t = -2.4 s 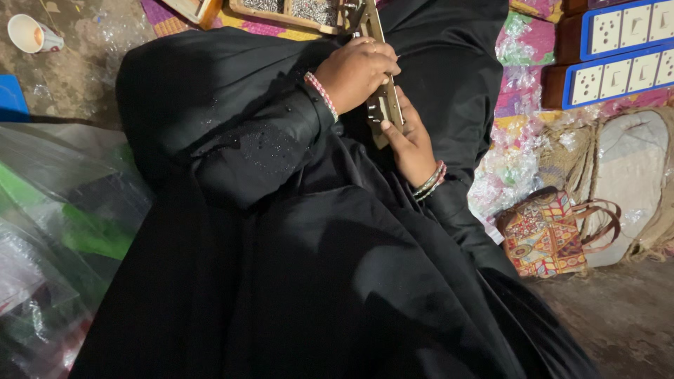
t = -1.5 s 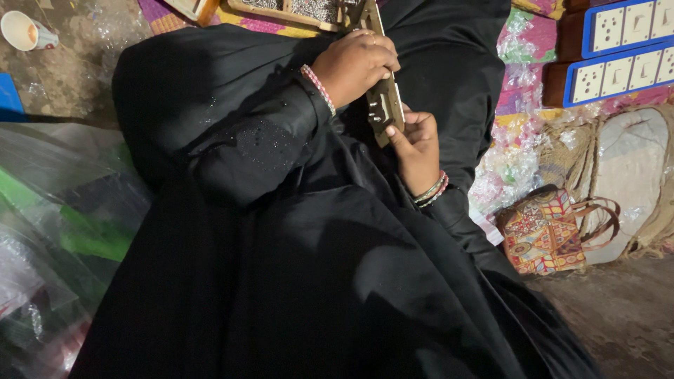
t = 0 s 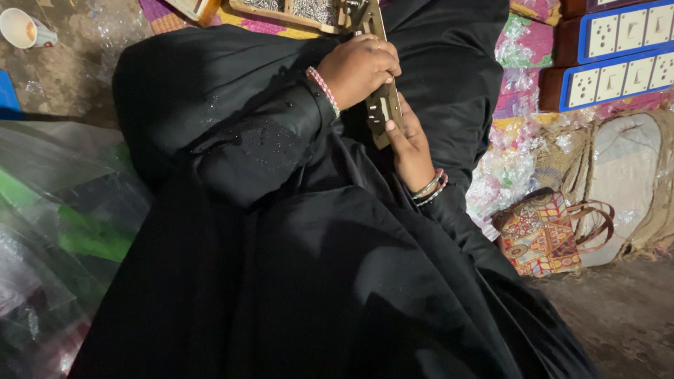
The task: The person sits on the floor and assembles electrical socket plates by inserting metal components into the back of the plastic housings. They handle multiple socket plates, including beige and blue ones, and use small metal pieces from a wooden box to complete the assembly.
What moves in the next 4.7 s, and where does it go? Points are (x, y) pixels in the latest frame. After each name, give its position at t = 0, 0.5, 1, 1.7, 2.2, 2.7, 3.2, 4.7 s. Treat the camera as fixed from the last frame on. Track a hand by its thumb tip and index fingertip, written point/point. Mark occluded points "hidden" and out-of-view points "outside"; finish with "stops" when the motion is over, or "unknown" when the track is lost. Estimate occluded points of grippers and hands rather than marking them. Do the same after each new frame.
blue and beige socket plate: (379, 72) (381, 59) (374, 57) (376, 62) stops
left hand: (389, 77)/(392, 73) outside outside (372, 38)/(368, 35) (382, 83)/(381, 83) stops
right hand: (389, 123)/(391, 92) (409, 117)/(398, 91) (394, 128)/(396, 94) (391, 129)/(397, 91) (386, 128)/(393, 90) stops

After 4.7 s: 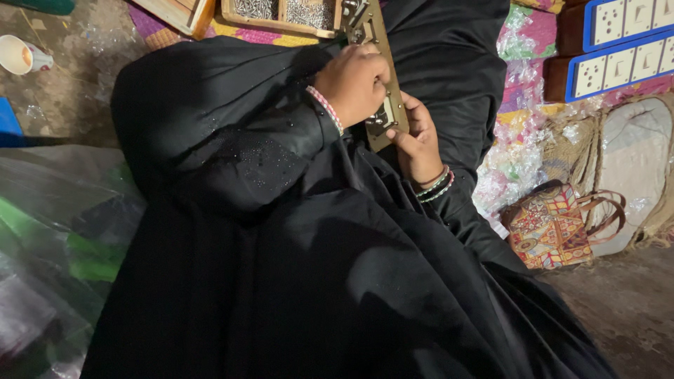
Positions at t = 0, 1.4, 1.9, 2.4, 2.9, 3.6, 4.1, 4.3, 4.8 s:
left hand: (380, 85)/(380, 88) (380, 90)/(386, 94) (394, 109)/(400, 102) (391, 107)/(393, 103) (389, 83)/(395, 74) outside outside/(331, 1) (375, 74)/(371, 75) (384, 119)/(382, 114)
right hand: (389, 133)/(394, 95) (389, 134)/(394, 95) (388, 138)/(391, 103) (391, 138)/(396, 122) stops

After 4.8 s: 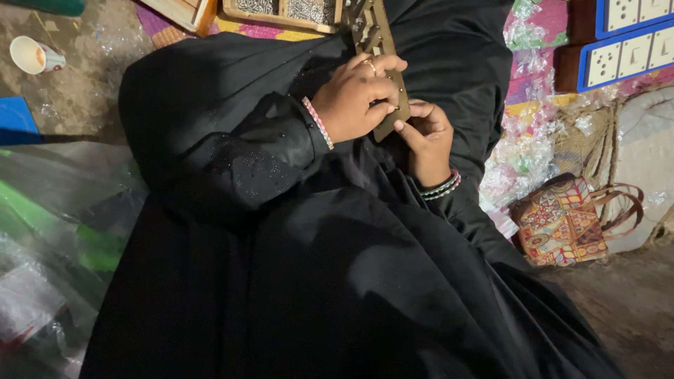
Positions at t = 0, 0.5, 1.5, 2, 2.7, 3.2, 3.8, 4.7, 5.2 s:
blue and beige socket plate: (379, 62) (379, 63) (380, 63) (378, 63) (378, 62) (377, 65) (376, 63) (379, 47) (416, 41)
left hand: (389, 107)/(388, 102) (392, 102)/(387, 102) (383, 106)/(394, 106) (387, 109)/(398, 111) (392, 109)/(393, 112) (392, 109)/(394, 110) (389, 112)/(394, 114) (398, 89)/(356, 45) (415, 125)/(378, 35)
right hand: (396, 124)/(407, 111) (395, 123)/(405, 112) (397, 123)/(407, 111) (395, 125)/(406, 112) (396, 126)/(406, 113) (396, 127)/(406, 117) (399, 129)/(408, 119) (437, 99)/(423, 75) (458, 48)/(421, 14)

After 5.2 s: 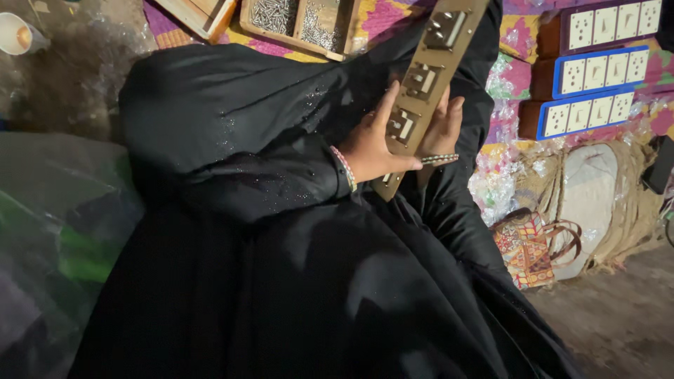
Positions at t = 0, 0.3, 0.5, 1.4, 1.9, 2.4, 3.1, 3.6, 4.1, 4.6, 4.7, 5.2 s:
blue and beige socket plate: (427, 89) (426, 94) (423, 106) (423, 108) (420, 103) (419, 103) (408, 100) (410, 88) (411, 80) (527, 93) (531, 104) (450, 124)
left hand: (417, 165)/(393, 78) (413, 152)/(398, 77) (405, 146)/(394, 78) (400, 152)/(398, 83) (401, 144)/(398, 78) (338, 49)/(330, 38) (382, 98)/(384, 93) (383, 84)/(388, 75) (384, 76)/(393, 64) (338, 40)/(333, 32) (360, 73)/(356, 63) (384, 74)/(388, 67)
right hand: (464, 103)/(432, 66) (451, 100)/(421, 76) (454, 108)/(428, 78) (437, 123)/(410, 102) (426, 132)/(406, 110) (429, 132)/(413, 115) (427, 136)/(397, 119) (427, 146)/(385, 117) (419, 154)/(386, 117) (470, 167)/(542, 126) (481, 169)/(557, 134) (445, 200)/(478, 175)

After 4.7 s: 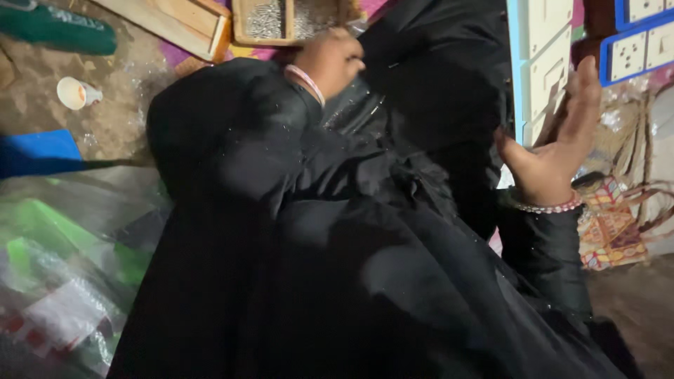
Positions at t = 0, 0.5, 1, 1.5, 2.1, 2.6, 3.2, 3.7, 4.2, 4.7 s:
blue and beige socket plate: (541, 44) (454, 92) (449, 108) (444, 120) (439, 122) (448, 116) (436, 124) (466, 112) (503, 113) (478, 116)
left hand: (358, 64)/(352, 55) (386, 59)/(390, 51) (397, 42)/(407, 34) (483, 138)/(490, 132) (467, 157)/(496, 141) (411, 163)/(491, 115) (415, 140)/(492, 106) (436, 131)/(514, 97) (375, 103)/(367, 99) (363, 58)/(367, 51)
right hand: (500, 133)/(582, 71) (468, 175)/(499, 140) (464, 177)/(491, 157) (464, 182)/(483, 163) (458, 187)/(486, 168) (464, 178)/(496, 167) (455, 189)/(528, 132) (481, 179)/(534, 150) (500, 185)/(560, 168) (488, 186)/(533, 176)

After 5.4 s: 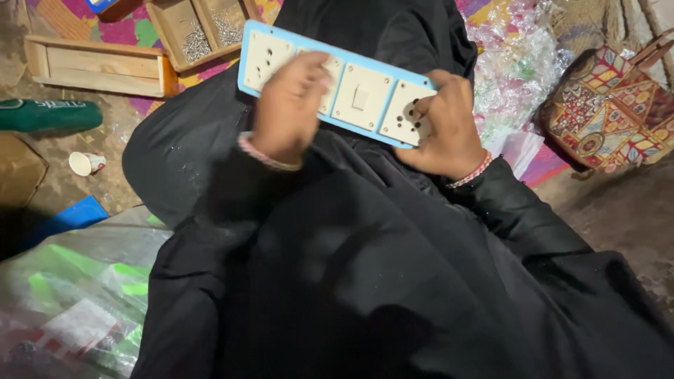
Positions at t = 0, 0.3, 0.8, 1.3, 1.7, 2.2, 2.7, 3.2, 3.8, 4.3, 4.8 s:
blue and beige socket plate: (340, 87) (331, 106) (329, 103) (322, 86) (323, 60) (323, 52) (325, 40) (283, 36) (277, 34) (279, 34) (295, 29)
left hand: (324, 80)/(324, 61) (385, 100)/(382, 95) (389, 100)/(385, 91) (373, 114)/(376, 87) (345, 111)/(345, 116) (344, 108)/(350, 105) (243, 53)/(242, 58) (229, 66)/(231, 67) (255, 54)/(252, 53) (290, 69)/(290, 71) (317, 68)/(316, 73)
right hand: (397, 136)/(417, 106) (388, 144)/(404, 116) (382, 144)/(404, 115) (383, 136)/(406, 106) (372, 136)/(407, 96) (371, 152)/(379, 68) (378, 115)/(353, 83) (343, 80)/(313, 90) (332, 71)/(303, 82) (334, 67)/(306, 79) (335, 67)/(306, 79)

